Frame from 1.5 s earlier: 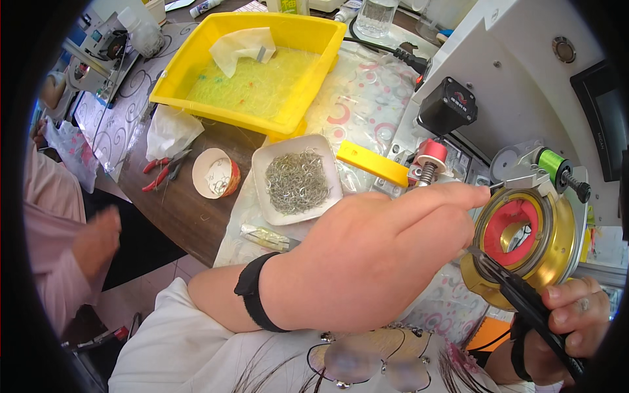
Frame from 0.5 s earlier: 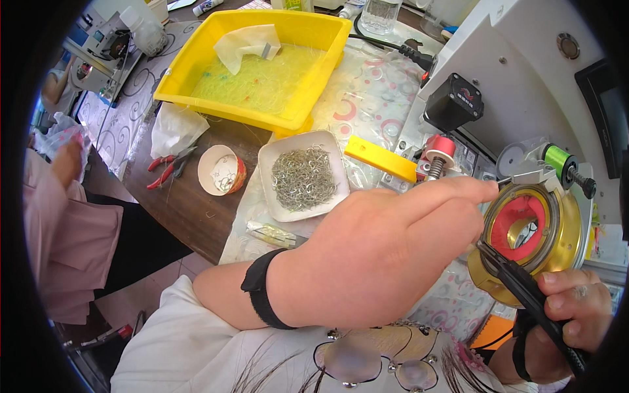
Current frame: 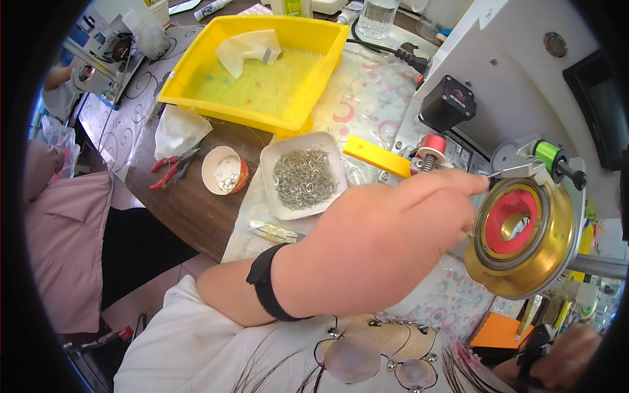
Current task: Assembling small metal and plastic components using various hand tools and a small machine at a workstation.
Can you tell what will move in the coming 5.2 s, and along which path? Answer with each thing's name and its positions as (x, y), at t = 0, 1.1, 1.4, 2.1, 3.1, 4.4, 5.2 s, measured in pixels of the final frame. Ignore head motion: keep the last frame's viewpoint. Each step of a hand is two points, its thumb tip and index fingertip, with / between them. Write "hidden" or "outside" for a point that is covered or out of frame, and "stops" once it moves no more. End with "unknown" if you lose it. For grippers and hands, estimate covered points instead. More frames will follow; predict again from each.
thin small pin: hidden hidden (535, 354) (507, 375) (510, 356) hidden hidden
left hand: (435, 238)/(448, 228) (484, 215)/(500, 202) (524, 364)/(523, 352) (497, 383)/(496, 382) (500, 367)/(501, 365) unknown
right hand: (530, 379)/(543, 370) (525, 251)/(530, 242) (530, 351)/(544, 360) (505, 373)/(516, 381) (552, 267)/(560, 273) unknown

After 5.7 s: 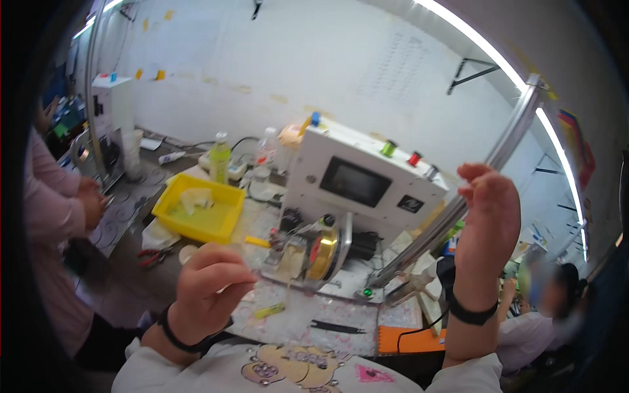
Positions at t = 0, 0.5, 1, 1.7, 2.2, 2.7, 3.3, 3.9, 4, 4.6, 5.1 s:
left hand: (254, 284)/(252, 278) (296, 290)/(300, 282) (290, 284)/(291, 278) unknown
right hand: (484, 188)/(479, 181) (324, 287)/(325, 281) (334, 292)/(327, 282) unknown

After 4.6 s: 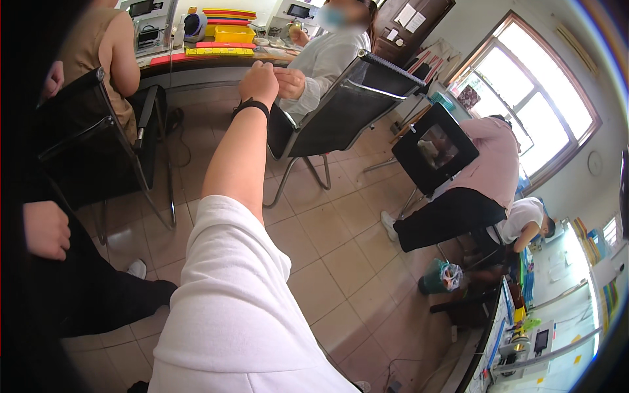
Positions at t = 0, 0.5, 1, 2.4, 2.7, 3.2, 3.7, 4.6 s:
left hand: (268, 71)/(268, 72) (268, 62)/(265, 62) (473, 266)/(471, 266) outside outside unknown
right hand: outside (452, 389)/(453, 388) (420, 392)/(421, 390) unknown

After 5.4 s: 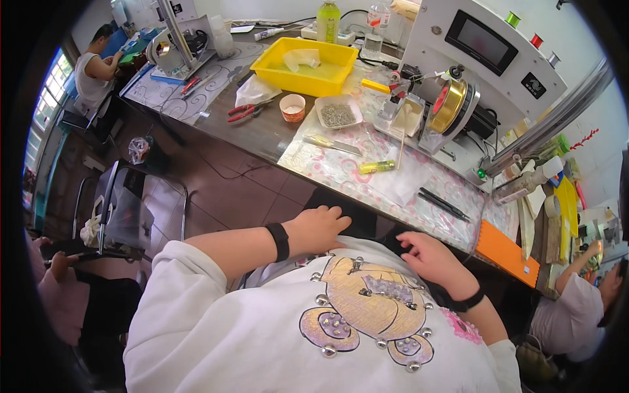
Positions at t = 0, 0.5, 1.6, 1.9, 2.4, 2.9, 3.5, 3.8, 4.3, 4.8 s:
crumpled white tissue: (255, 92) (255, 92) (255, 92) (262, 92) (224, 94) (211, 102) (298, 61) stops
red-handled pliers: (244, 112) (244, 112) (244, 112) (244, 112) (244, 112) (244, 112) (244, 112) (251, 107) (196, 97) (201, 104)
left hand: (341, 244)/(343, 220) (305, 218)/(294, 225) (268, 53)/(261, 50) (249, 94)/(247, 88) (210, 85)/(213, 84) (197, 101)/(199, 96) (257, 48)/(252, 44) (243, 125)/(239, 123) (201, 112)/(197, 114) (232, 144)/(229, 157)
right hand: (407, 256)/(404, 237) (370, 239)/(374, 239) (456, 260)/(454, 251) (458, 256)/(455, 244) (460, 254)/(458, 244) (462, 258)/(458, 249) (466, 265)/(466, 252) (461, 259)/(462, 248) (461, 264)/(462, 254) (463, 265)/(463, 257)

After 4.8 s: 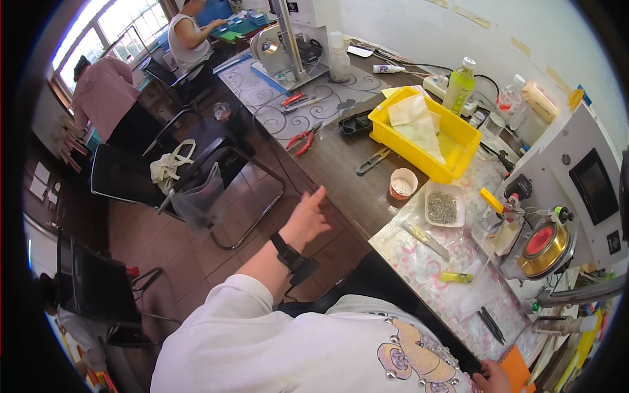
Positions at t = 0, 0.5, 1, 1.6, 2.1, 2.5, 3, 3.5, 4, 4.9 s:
left hand: (325, 191)/(315, 196) (313, 207)/(312, 218) (436, 184)/(441, 221) (352, 224)/(355, 162) (497, 298)/(498, 301) (493, 98)/(504, 130) (429, 97)/(428, 91) (422, 81)/(421, 70) (385, 194)/(386, 187) (348, 232)/(359, 227)
right hand: (477, 377)/(481, 371) (491, 374)/(502, 354) (430, 331)/(425, 322) (515, 297)/(514, 294) (543, 291)/(543, 289) (496, 296)/(492, 291) (486, 365)/(490, 355) (485, 373)/(488, 363) (476, 378)/(481, 367) (464, 378)/(469, 370)

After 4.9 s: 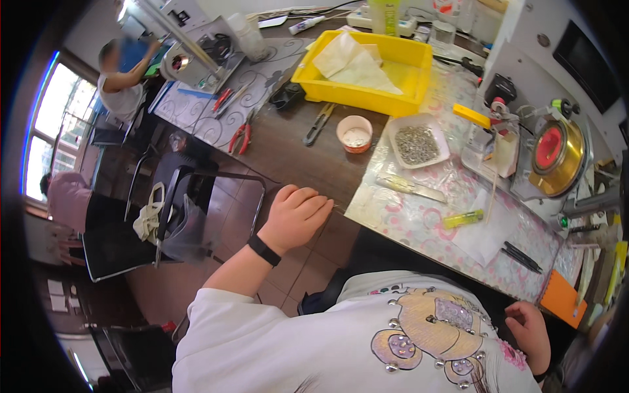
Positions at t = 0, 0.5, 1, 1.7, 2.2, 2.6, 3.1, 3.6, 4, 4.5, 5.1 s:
yellow-green lighter: (463, 218) (463, 218) (463, 218) (463, 218) (463, 218) (463, 218) (463, 218) (455, 214) (493, 240) (548, 282) (547, 272)
flat white tissue sheet: (486, 234) (486, 234) (486, 234) (486, 234) (486, 234) (486, 234) (486, 234) (486, 234) (486, 234) (486, 234) (484, 207)
left hand: (322, 213)/(330, 203) (340, 202)/(338, 203) (515, 263)/(509, 258) (509, 116)/(504, 116) (417, 33)/(413, 36) (319, 47)/(316, 28) (402, 182)/(401, 155) (441, 219)/(439, 207) (474, 255)/(469, 241) (451, 270)/(470, 242) (452, 215)/(456, 184)
right hand: (509, 323)/(512, 313) (523, 326)/(526, 312) (521, 272)/(528, 270) (545, 275)/(546, 277) (549, 273)/(548, 278) (547, 276)/(546, 282) (543, 286)/(540, 290) (537, 317)/(532, 318) (526, 306)/(520, 306) (548, 282)/(545, 285) (550, 272)/(547, 272)

